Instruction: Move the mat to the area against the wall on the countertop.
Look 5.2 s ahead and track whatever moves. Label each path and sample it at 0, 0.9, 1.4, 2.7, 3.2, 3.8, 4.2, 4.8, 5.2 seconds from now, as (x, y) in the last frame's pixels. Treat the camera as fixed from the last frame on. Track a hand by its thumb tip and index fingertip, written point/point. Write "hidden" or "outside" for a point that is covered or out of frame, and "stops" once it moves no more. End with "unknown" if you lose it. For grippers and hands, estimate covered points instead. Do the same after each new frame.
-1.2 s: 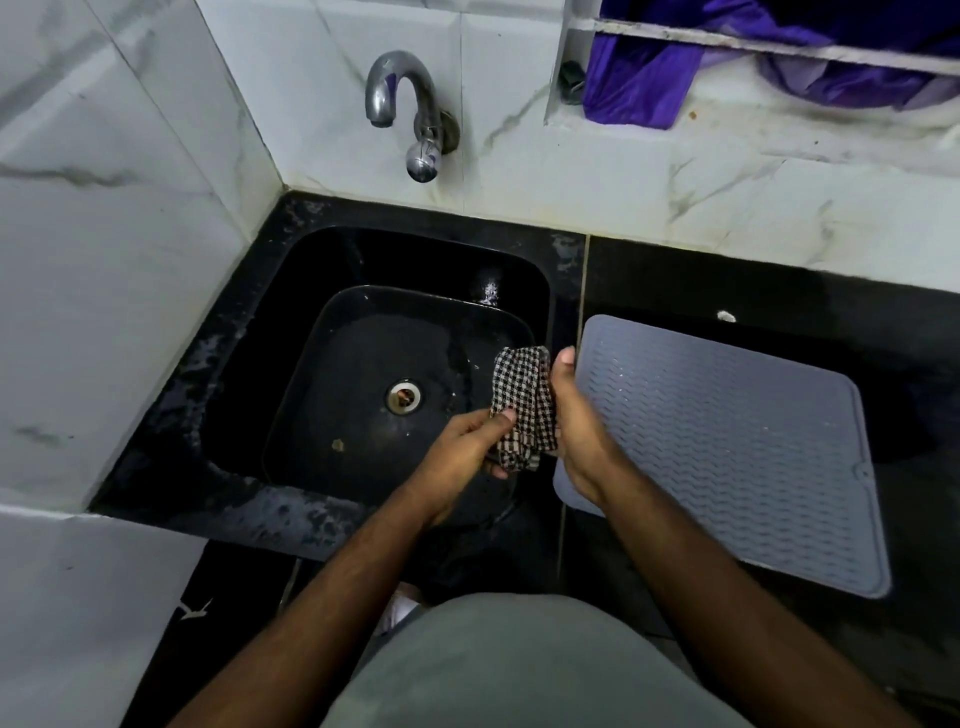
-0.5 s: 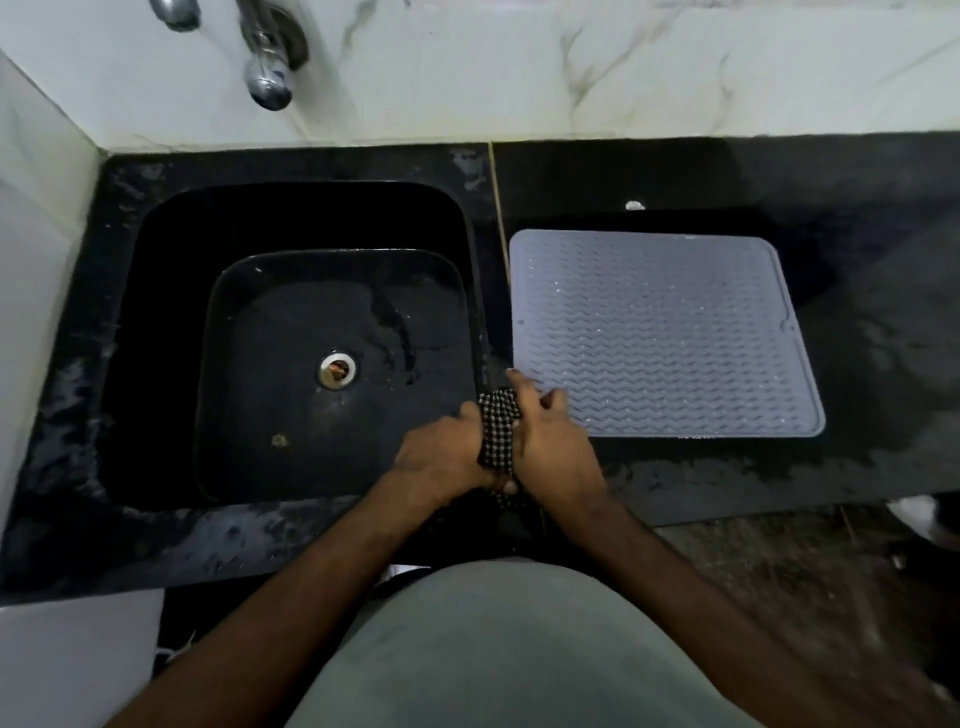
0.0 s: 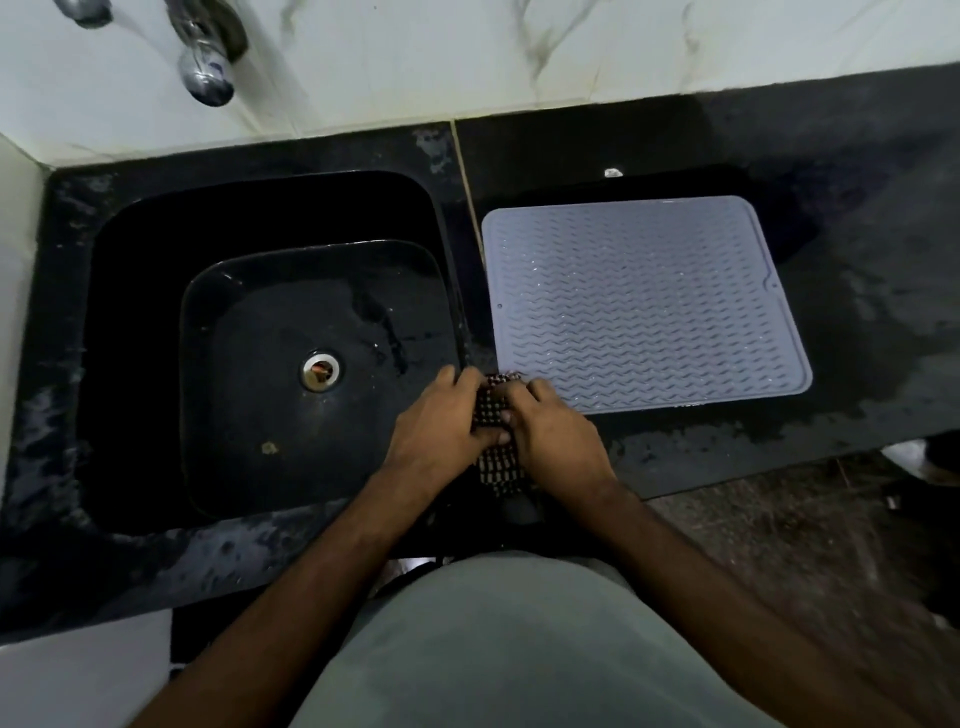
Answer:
black and white checkered rag: (499, 435) (530, 400) stops
grey silicone drying mat: (641, 303) (641, 303) (654, 306) (664, 254) (644, 210) (609, 195) stops
left hand: (507, 432)/(484, 386) (645, 281)/(609, 259) (584, 300)/(539, 274) (527, 229)/(539, 229) (522, 165)/(533, 160) (499, 177)/(487, 175) (495, 180)/(480, 165) (498, 177)/(474, 157) (524, 188)/(494, 180)
right hand: (507, 419)/(502, 389) (737, 293)/(741, 265) (765, 287)/(780, 280) (806, 174)/(804, 167) (766, 133)/(762, 126) (713, 132)/(717, 123) (707, 141)/(716, 130) (702, 163)/(736, 121) (622, 183)/(622, 166)

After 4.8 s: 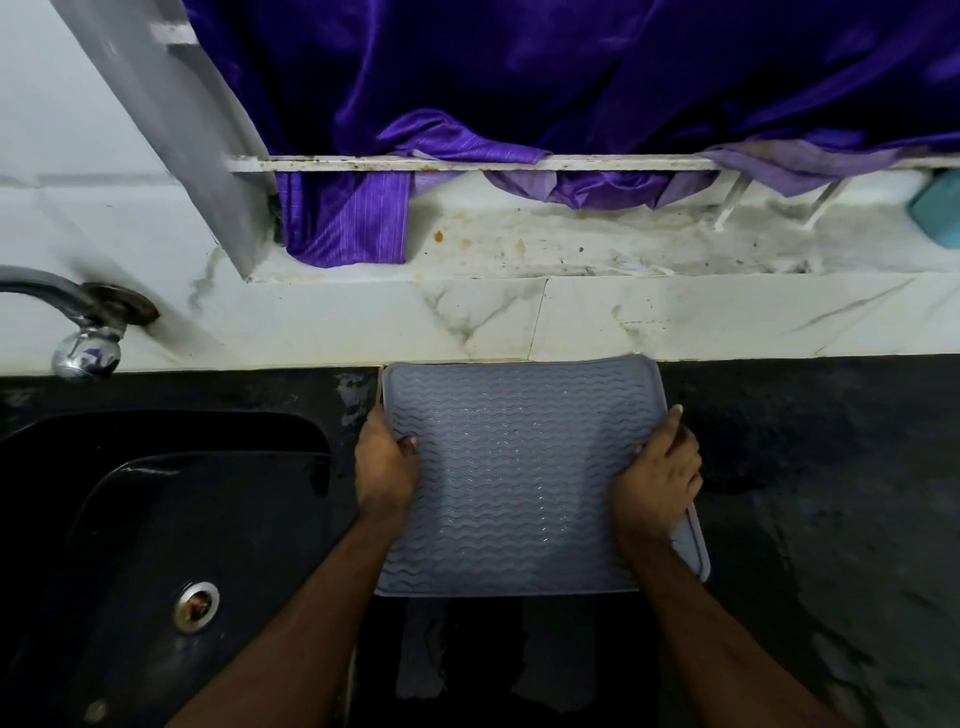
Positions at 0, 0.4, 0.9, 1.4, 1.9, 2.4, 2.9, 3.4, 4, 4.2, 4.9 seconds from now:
left hand: (409, 439)/(390, 412) (433, 456)/(407, 438) (448, 461)/(400, 424) (451, 477)/(404, 435) (459, 483)/(405, 435) (462, 484)/(404, 438) (461, 485)/(406, 439) (459, 486)/(402, 441) (458, 486)/(402, 441) (458, 486)/(402, 439) (450, 555)/(407, 505)
right hand: (642, 452)/(679, 417) (541, 470)/(548, 444) (507, 473)/(524, 433) (508, 477)/(522, 436) (514, 478)/(523, 437) (517, 479)/(524, 438) (517, 480)/(528, 437) (506, 489)/(527, 447) (506, 489)/(520, 448) (506, 489)/(519, 447) (467, 553)/(478, 504)

